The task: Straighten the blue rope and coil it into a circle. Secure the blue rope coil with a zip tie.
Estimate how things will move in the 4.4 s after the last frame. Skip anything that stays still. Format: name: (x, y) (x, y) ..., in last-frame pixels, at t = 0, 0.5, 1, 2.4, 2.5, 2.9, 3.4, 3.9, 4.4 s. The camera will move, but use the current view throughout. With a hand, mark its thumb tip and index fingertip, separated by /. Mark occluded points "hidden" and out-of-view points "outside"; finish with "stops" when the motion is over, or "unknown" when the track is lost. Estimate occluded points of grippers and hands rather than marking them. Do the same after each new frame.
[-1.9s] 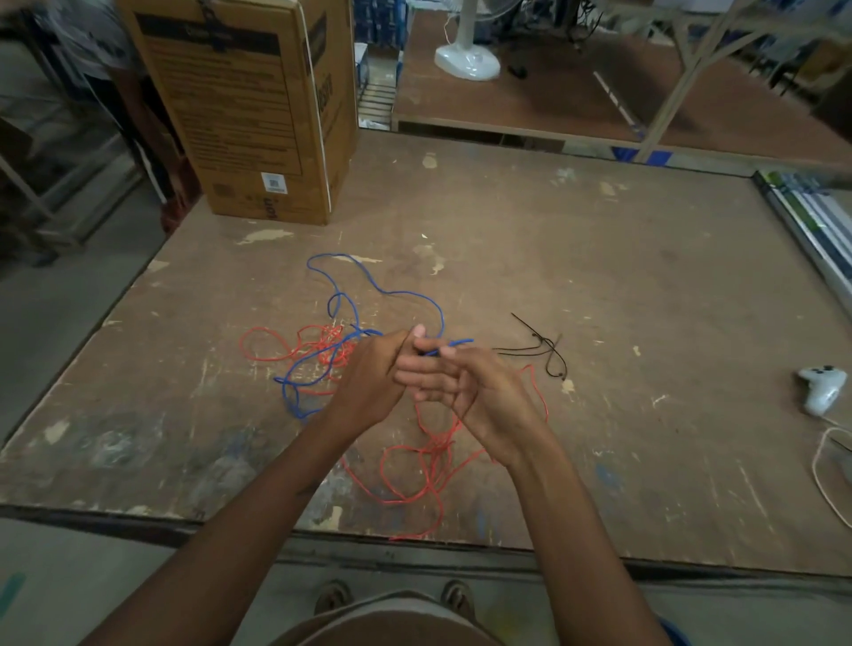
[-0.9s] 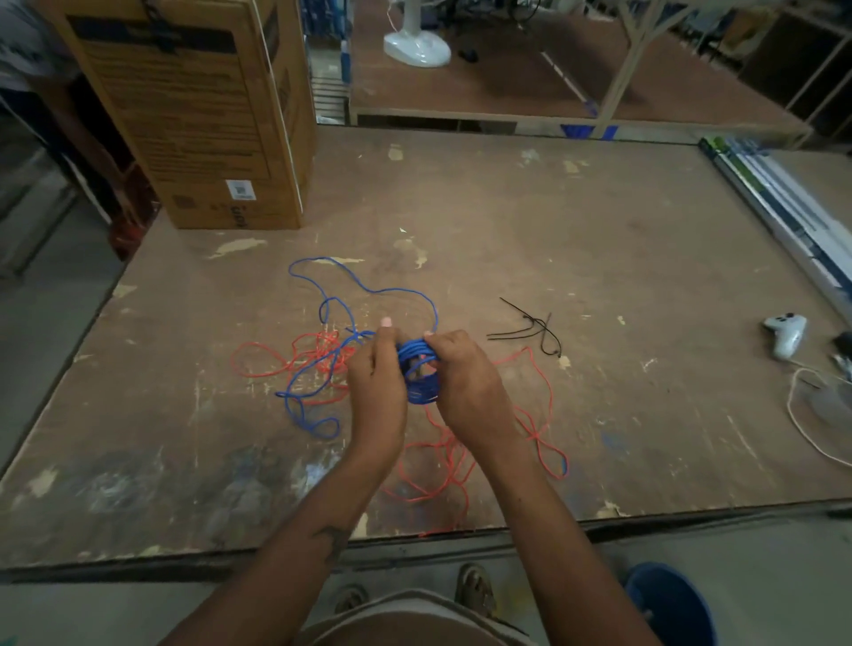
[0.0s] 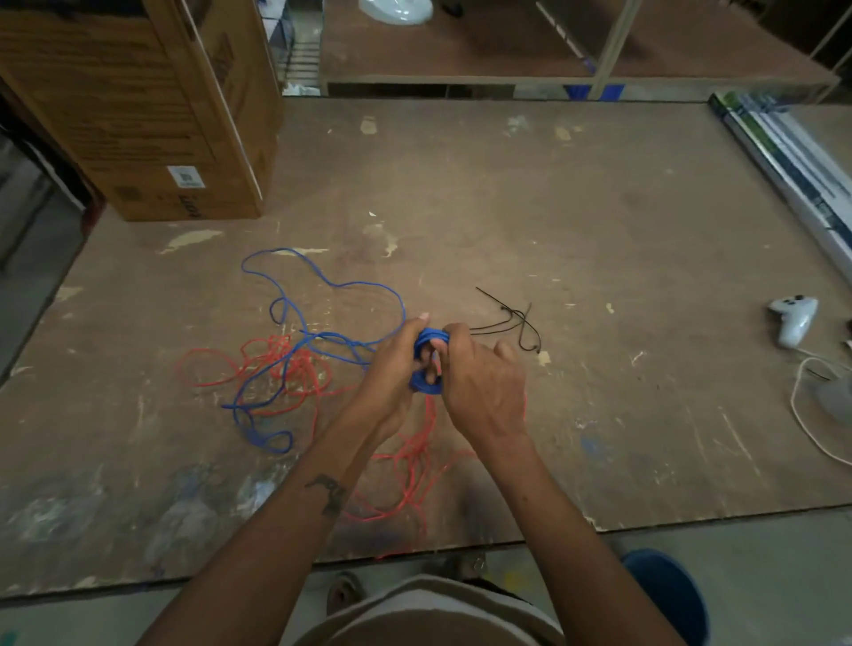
coiled blue rope: (429, 360) (481, 346) (477, 337) (466, 323) (466, 317) (467, 328) (454, 345) (449, 352) (440, 356)
black zip tie: (493, 325) (489, 327) (487, 328) (507, 276) (506, 282) (495, 295) (474, 320) (457, 327) (444, 329)
left hand: (425, 313)/(426, 350) (473, 307)/(478, 337) (459, 301)/(458, 327) (439, 287)/(450, 323) (440, 285)/(451, 318) (442, 290)/(451, 318) (426, 305)/(434, 326) (425, 319)/(448, 320) (428, 323)/(426, 333)
right hand: (450, 327)/(455, 335) (507, 316)/(510, 324) (506, 338)/(496, 325) (508, 287)/(507, 276) (504, 296)/(501, 284) (496, 310)/(491, 300) (472, 325)/(471, 321) (469, 330)/(463, 319) (464, 333)/(452, 325)

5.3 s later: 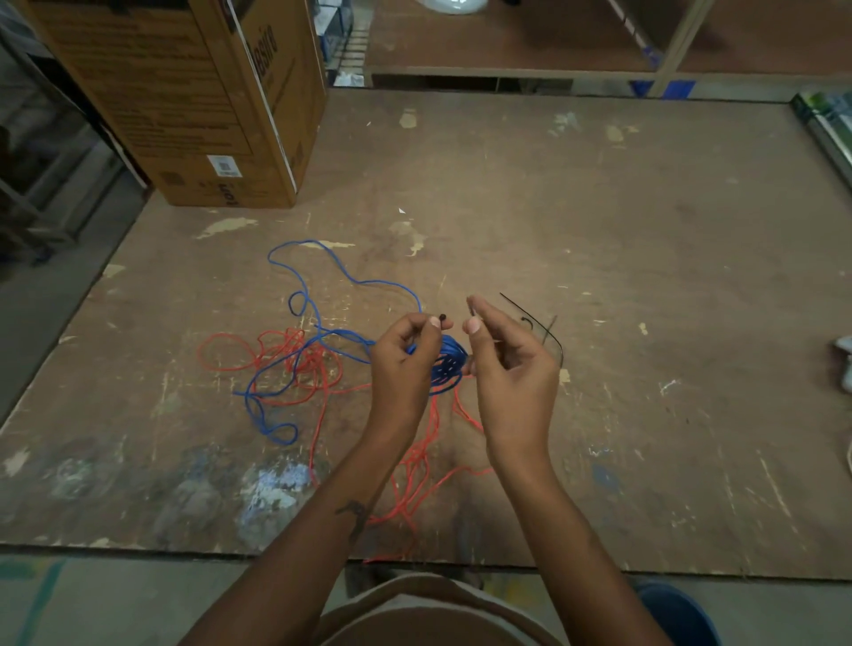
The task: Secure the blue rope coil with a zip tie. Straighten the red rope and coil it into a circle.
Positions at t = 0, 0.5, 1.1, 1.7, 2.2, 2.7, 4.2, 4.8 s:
coiled blue rope: (446, 362) (439, 362) (434, 361) (417, 365) (441, 408) (411, 372) (458, 266) (456, 269)
black zip tie: (466, 325) (448, 324) (445, 327) (457, 365) (457, 347) (430, 291) (467, 246) (462, 248)
left hand: (430, 318)/(444, 323) (435, 319)/(444, 326) (435, 321)/(442, 330) (437, 343)/(441, 339) (446, 364)/(434, 389) (415, 339)/(403, 357) (429, 274)/(438, 253) (425, 400)/(408, 383)
right hand: (477, 321)/(479, 299) (461, 324)/(461, 321) (459, 323)/(457, 324) (450, 331)/(450, 332) (463, 295)/(461, 300) (415, 310)/(409, 316) (465, 282)/(482, 261) (439, 380)/(450, 356)

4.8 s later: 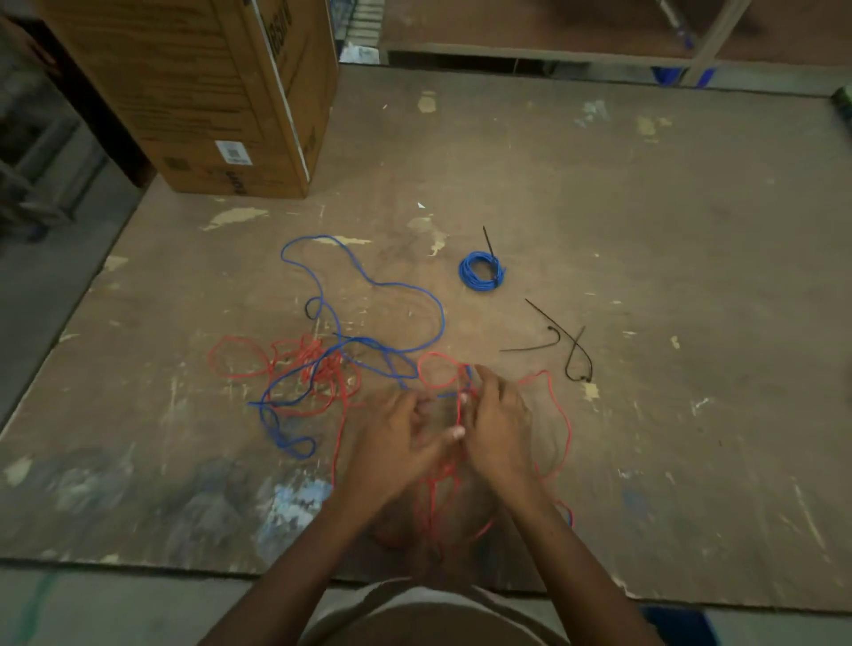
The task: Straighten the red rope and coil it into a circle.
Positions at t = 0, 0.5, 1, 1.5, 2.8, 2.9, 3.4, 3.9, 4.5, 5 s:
thin red rope: (446, 459) (440, 443) (436, 449) (458, 456) (468, 485) (467, 470) (470, 469) (478, 464) (474, 473) (468, 480)
left hand: (456, 421)/(436, 400) (437, 436)/(440, 435) (450, 466)/(449, 425) (449, 496)/(461, 469) (486, 476)/(479, 488) (476, 464)/(480, 477) (447, 419)/(473, 436) (391, 374)/(407, 398) (413, 433)/(423, 453) (478, 508)/(462, 504)
right hand: (465, 394)/(477, 368) (486, 442)/(506, 401) (475, 458)/(488, 419) (500, 448)/(500, 445) (531, 510)/(508, 536) (523, 519)/(499, 522) (486, 518)/(493, 530) (542, 504)/(543, 510) (520, 471)/(506, 469) (497, 466)/(499, 462)

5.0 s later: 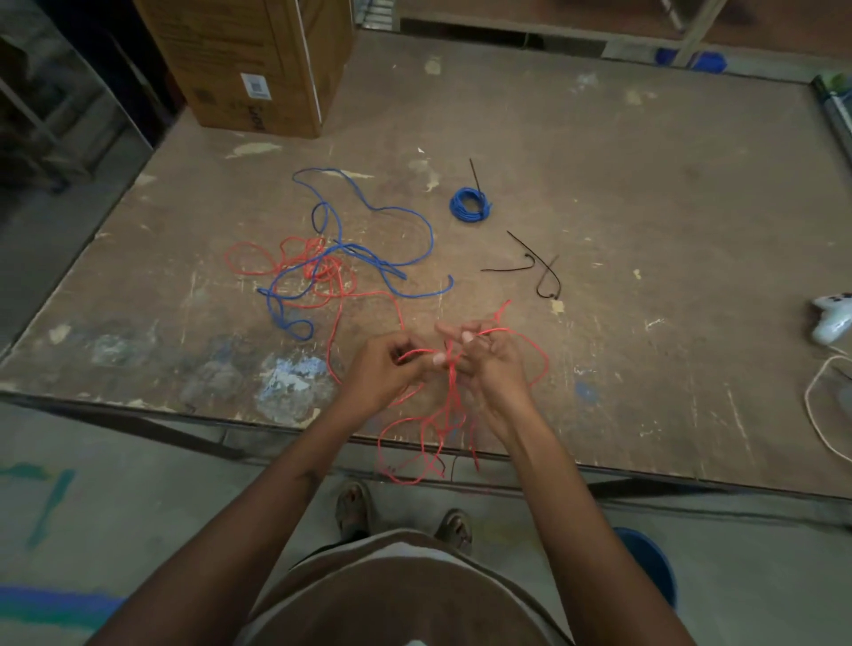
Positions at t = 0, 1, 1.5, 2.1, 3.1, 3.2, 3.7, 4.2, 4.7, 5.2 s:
thin red rope: (446, 389) (437, 374) (427, 368) (444, 390) (437, 377) (437, 377) (439, 388) (444, 392) stops
left hand: (443, 350)/(432, 356) (357, 277)/(366, 297) (388, 259)/(405, 289) (459, 366)/(401, 326) (406, 320)/(423, 329) (394, 322)/(411, 333) (441, 414)/(439, 431) (442, 366)/(413, 381) (418, 365)/(415, 367) (413, 366)/(434, 326)
right hand: (464, 333)/(465, 328) (523, 371)/(511, 376) (436, 390)/(422, 376) (467, 332)/(455, 349) (470, 345)/(465, 329) (485, 329)/(467, 322) (482, 322)/(469, 325) (475, 321)/(458, 337) (493, 324)/(468, 334) (449, 354)/(433, 347)

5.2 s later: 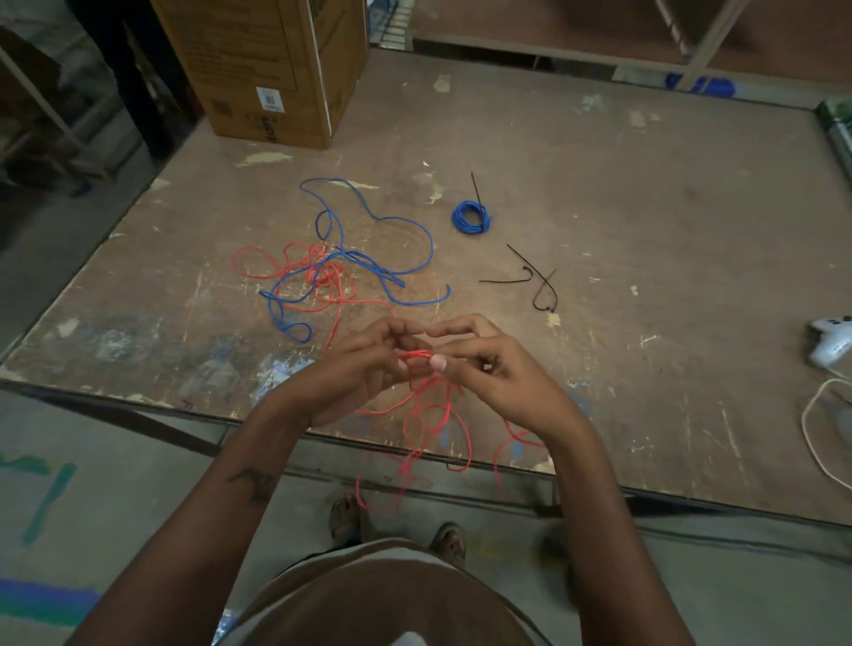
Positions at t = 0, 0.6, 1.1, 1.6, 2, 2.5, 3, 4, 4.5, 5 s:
thin red rope: (426, 400) (419, 398) (425, 391) (423, 381) (423, 376) (425, 369) (426, 370) (423, 371) (430, 375) (420, 383)
left hand: (402, 369)/(425, 332) (437, 374)/(433, 339) (433, 374)/(434, 345) (405, 344)/(406, 314) (428, 379)/(416, 353) (416, 344)/(404, 341) (403, 332)/(406, 335) (396, 330)/(398, 315) (405, 335)/(400, 336) (389, 323)/(377, 282)
right hand: (436, 358)/(420, 351) (459, 309)/(440, 316) (481, 286)/(453, 303) (502, 305)/(491, 323) (514, 278)/(505, 296) (514, 271)/(498, 270) (422, 348)/(429, 299) (439, 338)/(438, 336) (459, 337)/(453, 338) (440, 358)/(437, 374)

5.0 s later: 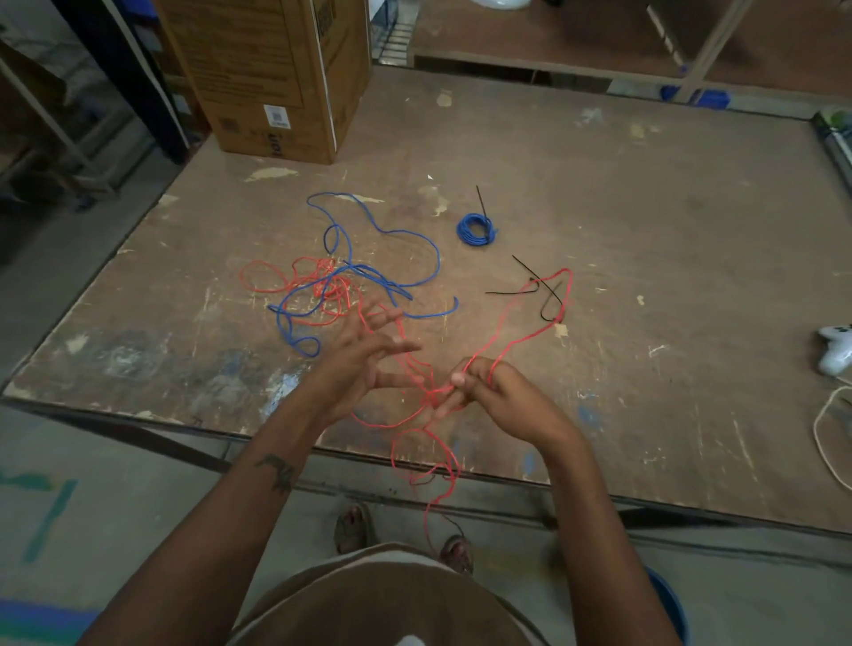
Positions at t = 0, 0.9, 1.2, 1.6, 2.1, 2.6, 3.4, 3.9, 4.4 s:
thin red rope: (433, 397) (450, 404) (443, 404) (443, 394) (428, 400) (439, 430) (443, 432) (429, 426) (425, 441)
left hand: (401, 338)/(387, 296) (440, 417)/(442, 422) (439, 386)/(424, 332) (424, 357)/(421, 387) (415, 370)/(424, 353) (432, 400)/(451, 390) (437, 328)/(438, 342) (424, 317)/(394, 330) (421, 347)/(394, 368)
right hand: (452, 372)/(450, 388) (439, 370)/(446, 399) (439, 381)/(451, 420) (477, 321)/(462, 346) (457, 355)/(427, 345) (471, 348)/(450, 344) (474, 371)/(458, 380) (457, 387)/(450, 392) (421, 432)/(418, 449)

